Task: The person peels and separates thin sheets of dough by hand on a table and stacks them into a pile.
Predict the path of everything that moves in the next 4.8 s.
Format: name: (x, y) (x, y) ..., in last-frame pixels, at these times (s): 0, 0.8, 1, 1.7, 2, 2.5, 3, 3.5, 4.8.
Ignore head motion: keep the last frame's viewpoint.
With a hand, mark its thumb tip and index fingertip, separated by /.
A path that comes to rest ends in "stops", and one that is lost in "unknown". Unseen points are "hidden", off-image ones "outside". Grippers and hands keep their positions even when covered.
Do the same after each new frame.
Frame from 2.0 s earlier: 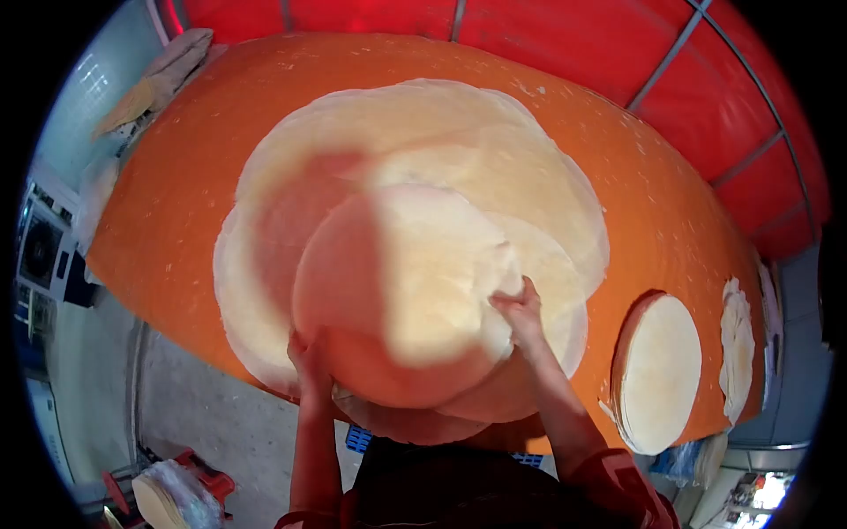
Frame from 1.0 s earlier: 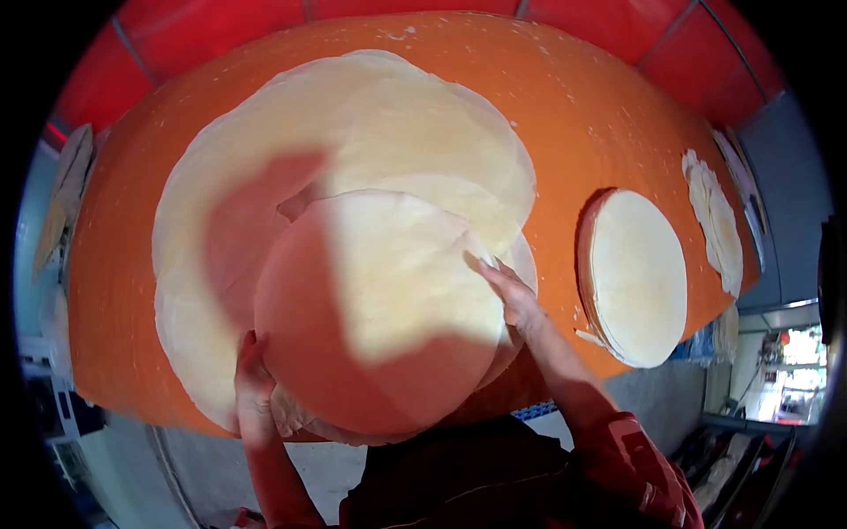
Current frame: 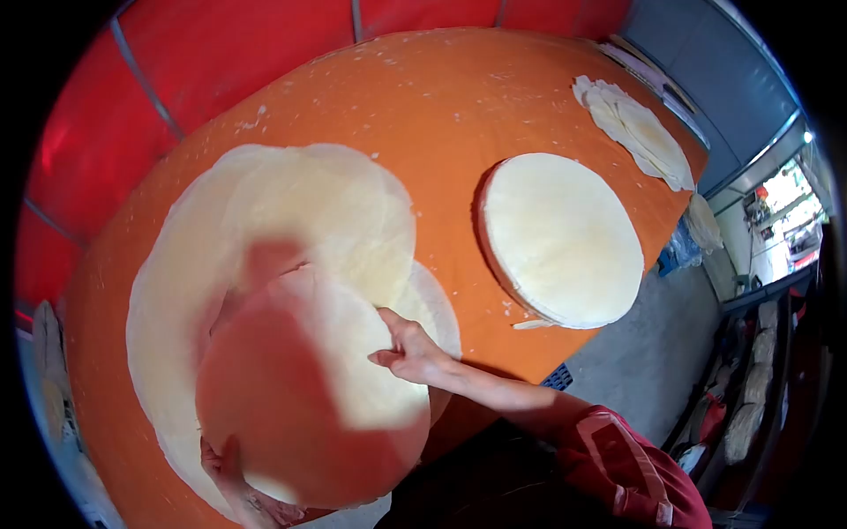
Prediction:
stack of round dough sheets: (312, 390) (595, 237) (586, 236) (524, 238) stops
stack of round dough sheets: hidden hidden hidden hidden hidden hidden hidden (117, 285) (247, 259)
left hand: (233, 440)/(216, 419) (562, 276)/(540, 261) (519, 279)/(506, 274) (447, 312)/(423, 301) (317, 457)/(304, 456) (334, 456)/(314, 453) (315, 449)/(299, 448) (323, 443)/(316, 432) (285, 433)/(291, 421)
right hand: (375, 355)/(376, 311) (612, 208)/(603, 196) (616, 196)/(618, 183) (602, 157)/(599, 144) (342, 248)/(329, 249) (201, 281)/(198, 278) (209, 328)/(200, 325) (150, 246)/(146, 242) (275, 138)/(280, 171)

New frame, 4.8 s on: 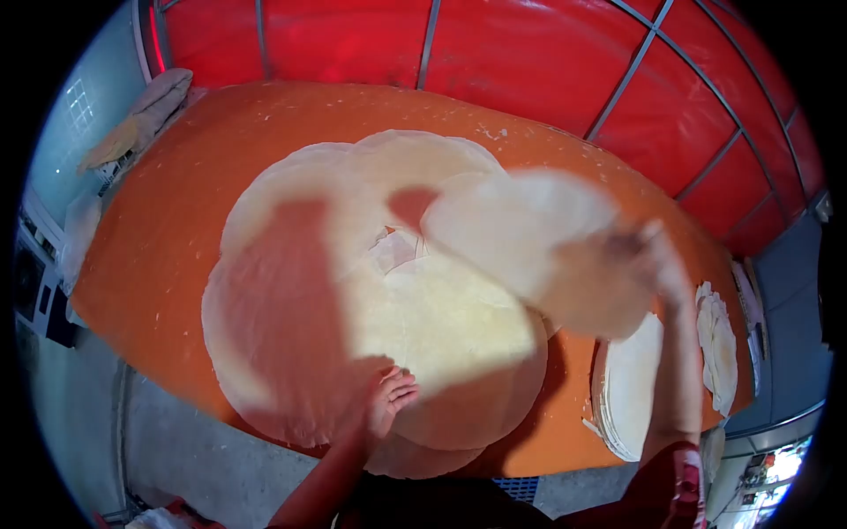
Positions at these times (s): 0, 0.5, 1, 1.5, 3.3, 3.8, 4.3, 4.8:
stack of round dough sheets: (540, 249) (505, 209) (495, 228) (486, 186) (244, 291) (256, 329) (257, 351) (256, 357)
left hand: (392, 374)/(400, 369) (450, 290)/(447, 283) (462, 288)/(463, 270) (340, 321)/(339, 313) (237, 290)/(240, 288) (213, 350)/(211, 350) (216, 405)/(241, 391) (255, 421)/(259, 398)
right hand: (635, 223)/(609, 231) (508, 265)/(500, 255) (481, 290)/(488, 267) (531, 202)/(532, 207) (262, 253)/(260, 249) (308, 320)/(299, 320) (297, 425)/(282, 402) (285, 394)/(286, 380)

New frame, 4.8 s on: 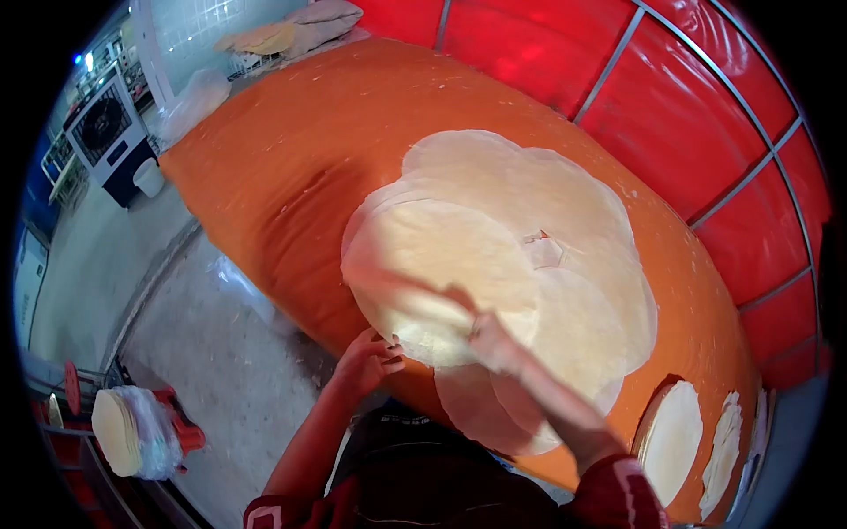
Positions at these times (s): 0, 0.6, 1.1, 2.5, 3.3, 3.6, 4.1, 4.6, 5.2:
stack of round dough sheets: (430, 288) (572, 276) (592, 337) (597, 363) (581, 380) (577, 379) (589, 392) (595, 392) (585, 395)
left hand: (386, 350)/(395, 329) (466, 385)/(472, 365) (480, 404)/(487, 387) (535, 386)/(541, 386) (542, 363)/(534, 356) (529, 369)/(516, 354) (544, 365)/(542, 350) (559, 372)/(568, 335) (546, 349)/(538, 343)
right hand: (447, 333)/(449, 321) (577, 372)/(573, 346) (604, 405)/(604, 378) (604, 423)/(604, 399) (632, 416)/(624, 408) (612, 419)/(625, 411) (645, 417)/(640, 409) (631, 439)/(633, 430) (632, 432)/(634, 427)

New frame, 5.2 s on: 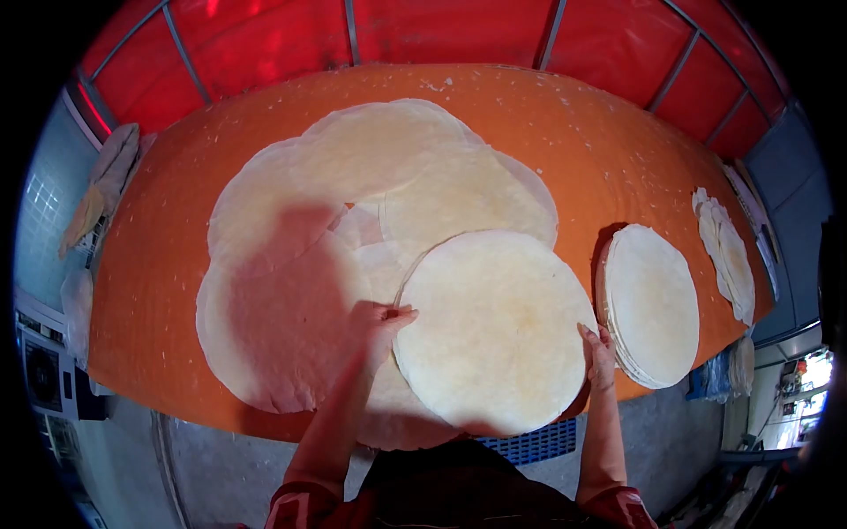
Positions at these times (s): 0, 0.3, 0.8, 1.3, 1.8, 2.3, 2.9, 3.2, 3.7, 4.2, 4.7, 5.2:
stack of round dough sheets: (494, 332) (493, 331) (510, 329) (673, 291) (668, 308) (657, 306) (650, 300) stops
stack of round dough sheets: hidden hidden hidden hidden hidden hidden hidden hidden (251, 330) (281, 319) (389, 366) (364, 343)
left hand: (408, 320)/(400, 317) (397, 314)/(388, 319) (407, 319)/(392, 294) (568, 278)/(559, 247) (630, 309)/(615, 296) (611, 299)/(593, 274) (461, 348)/(455, 343) (337, 429)/(322, 421) (302, 420)/(279, 397) (313, 406)/(316, 400) (305, 409)/(325, 394) (293, 405)/(298, 404)
right hand: (586, 330)/(587, 320) (582, 330)/(586, 319) (585, 333)/(588, 320) (701, 275)/(699, 254) (688, 299)/(693, 295) (693, 302)/(692, 292) (631, 268)/(616, 259) (452, 331)/(447, 323) (329, 382)/(304, 370) (362, 356)/(343, 351) (470, 418)/(450, 400) (464, 303)/(474, 266)

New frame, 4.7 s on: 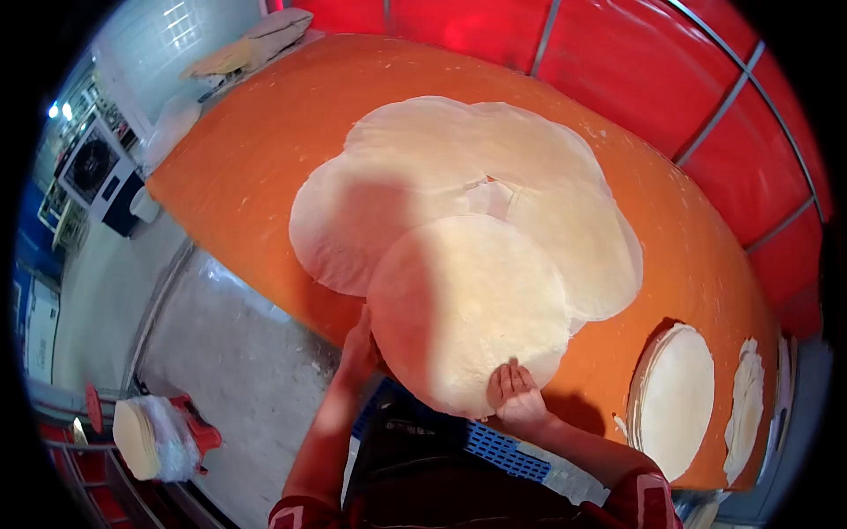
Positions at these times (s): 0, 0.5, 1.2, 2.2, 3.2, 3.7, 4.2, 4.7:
stack of round dough sheets: (468, 315) (461, 283) (488, 331) (484, 323) (483, 313) (520, 276) (549, 53) (510, 129)
left hand: (371, 308)/(393, 309) (368, 296)/(372, 298) (416, 390)/(417, 386) (396, 338)/(410, 330) (429, 332)/(422, 307) (392, 282)/(397, 273) (460, 167)/(462, 162) (469, 152)/(472, 143)
right hand: (502, 401)/(497, 374) (549, 303)/(571, 279) (613, 228)/(613, 225) (435, 409)/(442, 378) (429, 397)/(449, 362) (635, 265)/(611, 250) (566, 87)/(555, 77) (495, 169)/(497, 152)

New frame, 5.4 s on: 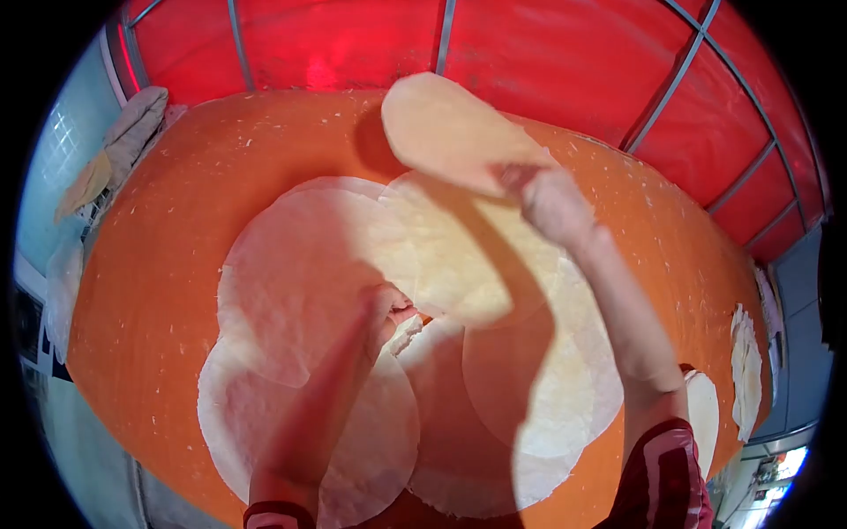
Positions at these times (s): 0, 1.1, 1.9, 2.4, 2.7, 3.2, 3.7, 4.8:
stack of round dough sheets: (466, 139) (292, 220) (274, 295) (273, 362) (164, 119) (283, 276) (297, 277) (255, 461)
left hand: (405, 301)/(404, 289) (222, 336)/(238, 325) (202, 360)/(209, 347) (198, 430)/(194, 425) (259, 383)/(262, 377) (280, 351)/(279, 340) (270, 360)/(278, 333) (212, 485)/(225, 477)
right hand: (520, 189)/(500, 176) (326, 284)/(320, 274) (283, 311)/(280, 306) (297, 358)/(299, 342) (213, 56)/(198, 57) (292, 282)/(291, 278) (304, 346)/(290, 312) outside/(288, 510)

